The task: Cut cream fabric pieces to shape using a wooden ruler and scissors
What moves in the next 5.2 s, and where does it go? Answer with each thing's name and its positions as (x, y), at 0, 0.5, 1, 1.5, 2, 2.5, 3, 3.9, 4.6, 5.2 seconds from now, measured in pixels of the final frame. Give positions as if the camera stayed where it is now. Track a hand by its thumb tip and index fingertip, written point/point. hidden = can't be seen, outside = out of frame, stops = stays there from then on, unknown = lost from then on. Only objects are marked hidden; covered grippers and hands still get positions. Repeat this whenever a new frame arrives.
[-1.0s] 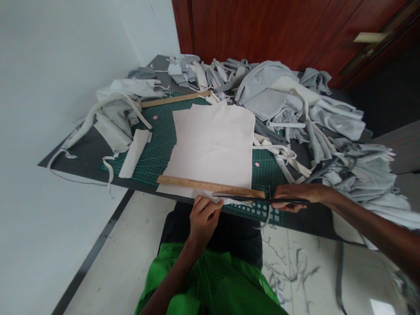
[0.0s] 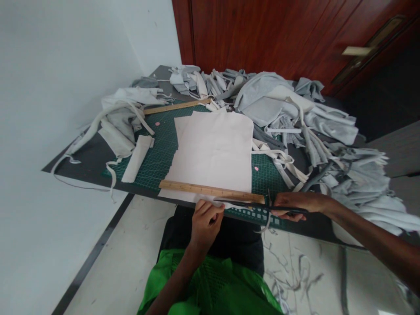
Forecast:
black tailor scissors: (264, 206) (262, 207) (262, 211) (262, 211) (259, 210) (254, 209) (252, 210) (250, 203) (247, 203) (239, 202)
left hand: (223, 206)/(224, 217) (223, 207)/(224, 218) (217, 208)/(220, 208) (217, 208)/(220, 209) (218, 208)/(221, 209) (220, 209)/(224, 210) (219, 208)/(223, 210) (220, 209)/(222, 212) stops
right hand: (272, 212)/(289, 218) (273, 211)/(287, 217) (271, 218)/(289, 223) (272, 218)/(286, 220) (265, 212)/(281, 221) (260, 216)/(277, 221) (259, 218)/(277, 224) (257, 211)/(275, 216) (254, 209)/(271, 212) (247, 208)/(262, 211)

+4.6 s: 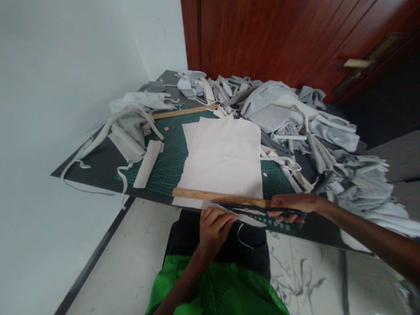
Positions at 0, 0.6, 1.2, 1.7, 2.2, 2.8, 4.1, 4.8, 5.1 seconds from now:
black tailor scissors: (259, 208) (251, 207) (250, 206) (246, 209) (242, 209) (241, 209) (231, 209) (228, 209) (224, 207)
right hand: (268, 215)/(283, 218) (261, 214)/(275, 217) (259, 212)/(276, 214) (253, 215)/(270, 218) (250, 216)/(266, 219) (248, 217)/(265, 220) (237, 215)/(255, 220) (234, 215)/(253, 221) (230, 214)/(250, 218)

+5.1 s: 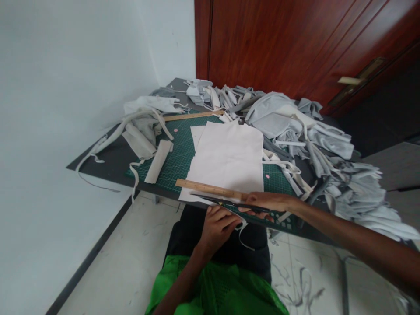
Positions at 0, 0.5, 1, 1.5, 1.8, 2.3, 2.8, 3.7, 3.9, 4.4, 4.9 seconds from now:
black tailor scissors: (230, 203) (228, 203) (225, 202) (221, 202) (219, 200) (216, 199) (219, 195) (217, 198) (216, 198) (213, 200) (213, 200)
flat cream fabric strip: hidden hidden hidden hidden hidden hidden (205, 209) (190, 205) (185, 202) stops
left hand: (239, 220)/(240, 220) (240, 220)/(240, 221) (239, 220)/(241, 220) (239, 219)/(240, 220) (239, 219)/(240, 220) (240, 220)/(241, 221) (190, 209)/(193, 205) (179, 197)/(180, 210) stops
right hand: (236, 209)/(254, 214) (234, 209)/(250, 213) (230, 209)/(247, 213) (225, 209)/(243, 212) (224, 207)/(241, 211) (221, 206)/(239, 209) (223, 201)/(238, 205) (221, 205)/(235, 210) (221, 202)/(233, 209) (217, 208)/(233, 212) (220, 206)/(234, 212)

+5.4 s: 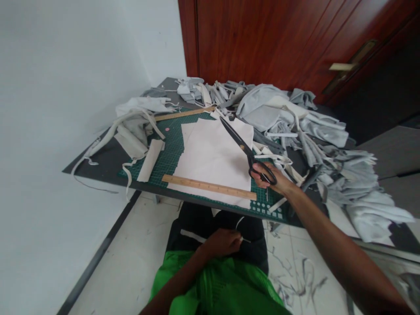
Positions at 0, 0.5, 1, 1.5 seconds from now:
black tailor scissors: (248, 152) (250, 159) (253, 156) (263, 151)
thin curled fabric scrap: (238, 227) (240, 229) (242, 230) (248, 230)
left hand: (236, 242)/(235, 245) (237, 239)/(236, 242) (242, 245)/(242, 246) (241, 231)/(231, 237)
right hand: (251, 166)/(258, 180) (257, 170)/(262, 183) (257, 168)/(260, 182) (265, 162)/(265, 177)

